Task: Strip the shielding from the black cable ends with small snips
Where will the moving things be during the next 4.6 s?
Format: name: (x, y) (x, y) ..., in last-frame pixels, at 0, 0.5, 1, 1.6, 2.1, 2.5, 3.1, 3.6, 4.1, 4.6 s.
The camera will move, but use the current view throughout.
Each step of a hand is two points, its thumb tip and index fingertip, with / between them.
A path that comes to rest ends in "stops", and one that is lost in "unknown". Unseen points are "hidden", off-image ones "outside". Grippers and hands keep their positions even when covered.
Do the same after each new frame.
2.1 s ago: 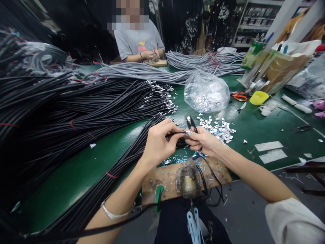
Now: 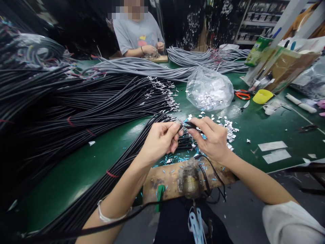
small black snips: (192, 126) (197, 129) (203, 126) (205, 128) (212, 127) (212, 124) (209, 130) (208, 133) stops
left hand: (186, 122)/(180, 138) (188, 125)/(182, 139) (183, 120)/(180, 133) (188, 130)/(188, 133) (186, 130)/(186, 131) (184, 129)/(187, 122) (185, 130)/(187, 126) (182, 129)/(184, 124) (182, 130)/(185, 124) (180, 130)/(181, 125)
right hand: (190, 131)/(188, 122) (191, 131)/(186, 128) (189, 131)/(188, 124) (192, 127)/(188, 128) (193, 129)/(191, 130) (195, 126)/(192, 127) (191, 133)/(191, 134) (193, 130)/(185, 125) stops

